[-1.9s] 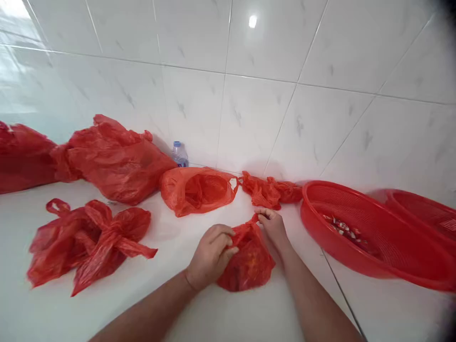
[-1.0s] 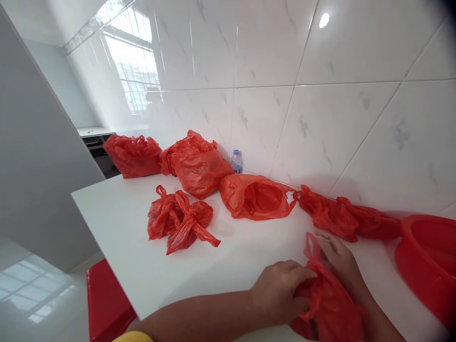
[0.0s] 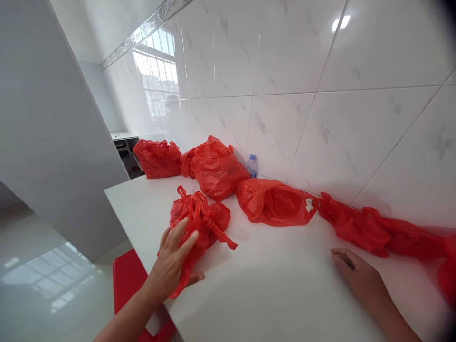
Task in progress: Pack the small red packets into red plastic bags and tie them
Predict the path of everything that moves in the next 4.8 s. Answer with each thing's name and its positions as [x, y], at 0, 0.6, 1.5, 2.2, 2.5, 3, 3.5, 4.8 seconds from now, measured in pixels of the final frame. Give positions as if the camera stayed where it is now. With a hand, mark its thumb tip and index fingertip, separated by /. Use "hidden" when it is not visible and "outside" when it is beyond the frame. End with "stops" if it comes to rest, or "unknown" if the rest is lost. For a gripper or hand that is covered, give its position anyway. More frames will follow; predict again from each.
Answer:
filled red plastic bag: [191, 233] [170, 234] [161, 221] [161, 221] [161, 221] [161, 221] [161, 221] hidden
knotted red plastic bag: [217, 219] [217, 219] [216, 212] [202, 206] [197, 213] stops
left hand: [202, 271]/[201, 234] [182, 240]/[197, 220] [208, 233]/[218, 225] [210, 224]/[206, 217] [237, 233]/[243, 228] [264, 215]/[248, 190] [272, 219]/[273, 202] [304, 265]/[304, 267]
right hand: [335, 257]/[332, 254] [334, 258]/[331, 254] [333, 258]/[331, 254] [332, 257]/[330, 254] [332, 255]/[328, 253] [278, 217]/[280, 205] [287, 222]/[283, 220] [324, 272]/[323, 267]

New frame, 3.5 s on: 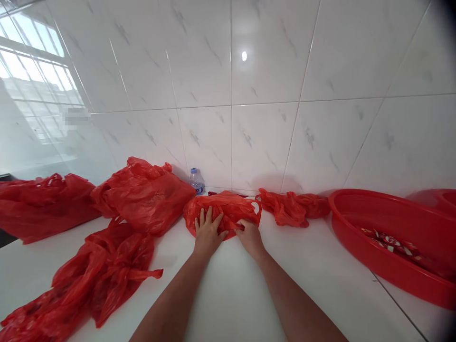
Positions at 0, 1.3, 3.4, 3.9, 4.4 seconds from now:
thin red plastic bag with handles: hidden [259, 246] [268, 267] [274, 277] [285, 276]
left hand: [225, 232]/[223, 213] [259, 271]/[260, 273] [232, 226]/[229, 228] [272, 263]/[274, 268] unknown
right hand: [239, 229]/[235, 229] [275, 269]/[274, 263] unknown

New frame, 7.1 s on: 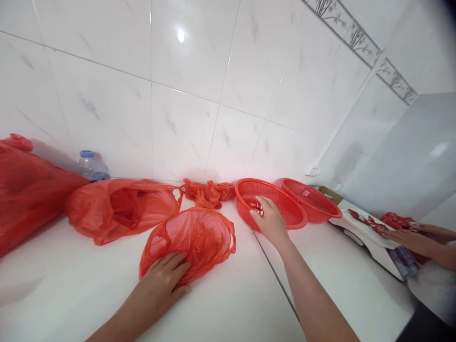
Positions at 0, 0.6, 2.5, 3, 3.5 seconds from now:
thin red plastic bag with handles: [190, 243] [187, 243] [192, 250] [195, 250] [193, 254]
red plastic colander basket: [271, 205] [284, 220] hidden hidden [293, 267]
bunch of small red packets: [258, 208] [277, 241] hidden hidden [270, 225]
left hand: [188, 284]/[192, 266] [186, 281]/[192, 263] [165, 272]/[171, 249] [164, 274]/[175, 252] [164, 269]/[171, 249]
right hand: [252, 213]/[253, 202] [273, 268]/[274, 261] unknown

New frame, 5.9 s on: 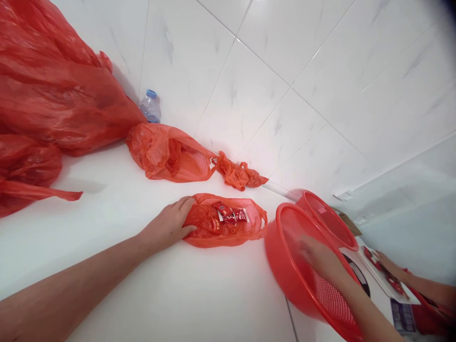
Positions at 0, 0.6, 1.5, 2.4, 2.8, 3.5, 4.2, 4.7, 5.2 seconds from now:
red plastic colander basket: [313, 274] [328, 250] stops
bunch of small red packets: [228, 217] [228, 218] [214, 217] [210, 217] stops
left hand: [192, 224]/[197, 201] [192, 225]/[196, 201] [192, 214]/[187, 189] stops
right hand: [302, 243]/[301, 241] [245, 218]/[243, 205] [225, 220]/[222, 204] [236, 213]/[231, 206] [236, 216]/[233, 217] [244, 215]/[237, 208] [232, 216]/[224, 208] [219, 221]/[217, 219] [223, 223]/[216, 220]

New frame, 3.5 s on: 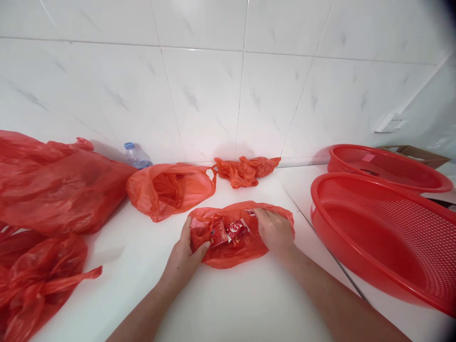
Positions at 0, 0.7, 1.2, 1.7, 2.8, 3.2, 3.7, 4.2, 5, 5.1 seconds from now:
bunch of small red packets: [232, 230] [229, 231] [228, 229] [229, 228] [227, 231] [227, 240] [227, 243] stops
right hand: [263, 215]/[252, 211] [248, 224]/[236, 219] [236, 236]/[234, 234] [243, 235]/[234, 234] [240, 239]/[225, 235] [225, 227]/[219, 223] [223, 221]/[215, 215] [226, 219]/[219, 212] [233, 221]/[227, 220] [230, 225]/[224, 223]

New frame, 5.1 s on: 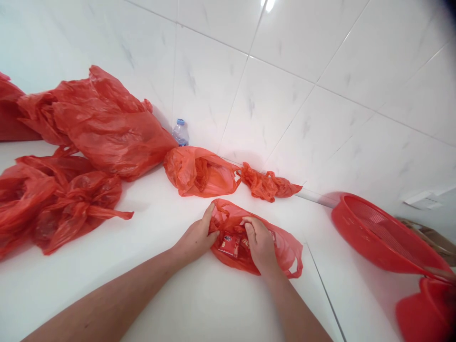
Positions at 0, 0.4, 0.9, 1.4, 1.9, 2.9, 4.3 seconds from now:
thin red plastic bag with handles: [251, 240] [252, 237] [252, 240] [254, 243] [276, 236] [256, 237] [240, 255]
bunch of small red packets: [237, 241] [244, 235] [246, 235] [257, 237] hidden hidden hidden
left hand: [216, 231]/[213, 202] [216, 229]/[212, 201] [219, 228]/[213, 200] [216, 224]/[214, 224] [236, 148]/[220, 161] [235, 203]/[236, 195] [227, 216]/[226, 220]
right hand: [250, 225]/[243, 221] [244, 250]/[225, 239] [252, 237]/[254, 220] [295, 260]/[299, 262] [382, 173]/[367, 185] [305, 200]/[304, 198] [246, 210]/[236, 221]

